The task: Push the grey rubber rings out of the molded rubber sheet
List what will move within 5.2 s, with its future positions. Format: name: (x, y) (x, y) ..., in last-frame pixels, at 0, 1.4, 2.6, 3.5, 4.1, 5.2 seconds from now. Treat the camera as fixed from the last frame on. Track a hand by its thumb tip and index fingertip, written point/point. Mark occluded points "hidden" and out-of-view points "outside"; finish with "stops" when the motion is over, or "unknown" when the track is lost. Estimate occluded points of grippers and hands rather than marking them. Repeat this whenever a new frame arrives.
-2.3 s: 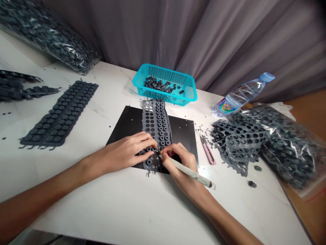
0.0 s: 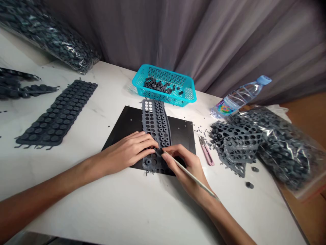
grey molded rubber sheet with rings: (156, 131) (156, 133) (155, 136) (155, 140) stops
white craft knife: (188, 174) (186, 173) (181, 182) (188, 174) stops
left hand: (152, 150)/(158, 152) (149, 152)/(156, 152) (146, 128)/(148, 129) (156, 138)/(145, 142) (148, 143)/(146, 144) (154, 152)/(156, 150)
right hand: (165, 155)/(163, 152) (162, 156)/(161, 161) (161, 157)/(160, 164) (163, 156)/(162, 159) (164, 157)/(162, 160) (162, 157)/(163, 162)

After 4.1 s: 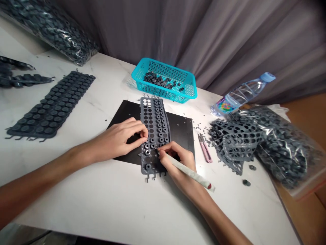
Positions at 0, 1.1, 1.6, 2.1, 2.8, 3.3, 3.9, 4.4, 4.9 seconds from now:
left hand: (146, 138)/(145, 139) (153, 147)/(155, 145) (136, 107)/(135, 108) (144, 142)/(147, 141) (147, 147)/(150, 150) (147, 148)/(151, 151) (147, 148)/(150, 152) (147, 149)/(148, 152) (142, 124)/(141, 123)

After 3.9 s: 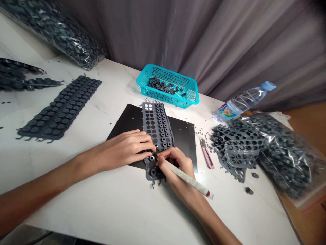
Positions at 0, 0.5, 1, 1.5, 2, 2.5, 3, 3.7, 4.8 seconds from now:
white craft knife: (184, 176) (184, 177) (189, 179) (190, 180) (188, 181) (187, 182) (188, 182) (187, 188) (158, 153)
left hand: (150, 152)/(152, 156) (150, 153)/(151, 156) (147, 129)/(145, 127) (147, 143)/(149, 142) (149, 158)/(154, 155) (151, 161)/(154, 163) (151, 160)/(153, 161) (147, 125)/(144, 125) (146, 141)/(149, 137)
right hand: (161, 158)/(160, 163) (161, 158)/(160, 164) (165, 155)/(162, 160) (165, 158)/(163, 162) (162, 164)/(160, 168) (162, 164)/(160, 169) (162, 163)/(160, 169) (162, 165)/(160, 169) (160, 139)/(157, 137)

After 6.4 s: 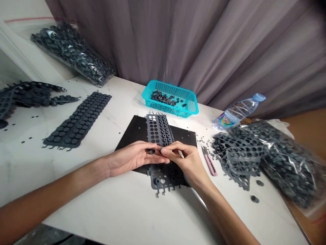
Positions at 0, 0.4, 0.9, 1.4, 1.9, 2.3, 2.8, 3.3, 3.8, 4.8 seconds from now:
grey molded rubber sheet with rings: (161, 150) (161, 150) (161, 150) (161, 150) (161, 150) (161, 150) (164, 151) (163, 152) (157, 146) (155, 134)
white craft knife: (180, 154) (174, 159) (179, 155) (184, 155) (183, 161) (182, 156) (172, 163) (171, 162) (213, 156) (201, 175)
left hand: (159, 146)/(166, 152) (159, 144)/(166, 153) (159, 146)/(168, 153) (157, 141)/(167, 154) (158, 141)/(169, 157) (160, 146)/(162, 154) (159, 86)/(158, 90) (154, 122)/(152, 117) (152, 121)/(152, 124) (162, 159)/(167, 159)
right hand: (162, 150)/(161, 151) (160, 152)/(158, 154) (164, 146)/(167, 153) (171, 142)/(171, 151) (170, 145)/(171, 151) (178, 142)/(178, 146) (172, 148)/(169, 144) (171, 147)/(169, 144) (204, 137)/(186, 141) (173, 161)/(176, 164)

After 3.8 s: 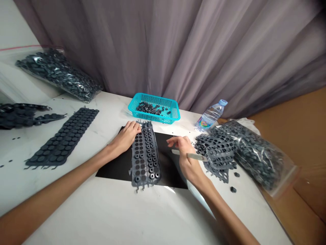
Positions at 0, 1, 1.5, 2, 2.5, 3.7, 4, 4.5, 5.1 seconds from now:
grey molded rubber sheet with rings: (145, 153) (140, 142) (140, 142) (140, 141) (140, 142) stops
white craft knife: (190, 155) (182, 174) (181, 178) (181, 179) (180, 182) (182, 179) (181, 180) (181, 183) (176, 191)
left hand: (139, 130)/(140, 133) (148, 165)/(153, 165) (151, 167)/(155, 165) (151, 167)/(155, 165) (148, 166)/(153, 169) (153, 169)/(154, 165) (153, 169)/(154, 165) (152, 169)/(156, 164) (150, 153)/(150, 156)
right hand: (181, 140)/(168, 145) (159, 165)/(162, 168) (159, 165)/(159, 169) (158, 166)/(159, 171) (159, 170)/(160, 174) (159, 165)/(162, 171) (159, 167)/(161, 171) (159, 169)/(160, 174) (158, 172)/(161, 178)

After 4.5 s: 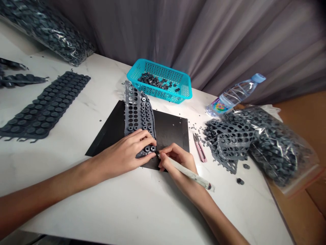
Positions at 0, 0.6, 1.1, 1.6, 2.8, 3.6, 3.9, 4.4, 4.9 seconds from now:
white craft knife: (186, 172) (179, 181) (196, 172) (194, 172) (188, 169) (182, 169) stops
small grey rubber ring: (153, 148) (151, 144) (150, 140) (154, 147) hidden hidden hidden hidden hidden
left hand: (153, 152)/(157, 147) (151, 135)/(151, 138) (149, 136)/(152, 138) (152, 143)/(159, 144) (176, 76)/(178, 74) (146, 155)/(151, 153) stops
right hand: (160, 153)/(162, 159) (159, 157)/(162, 163) (168, 148)/(169, 154) (167, 150)/(167, 154) (165, 148)/(165, 151) (156, 155)/(157, 160) stops

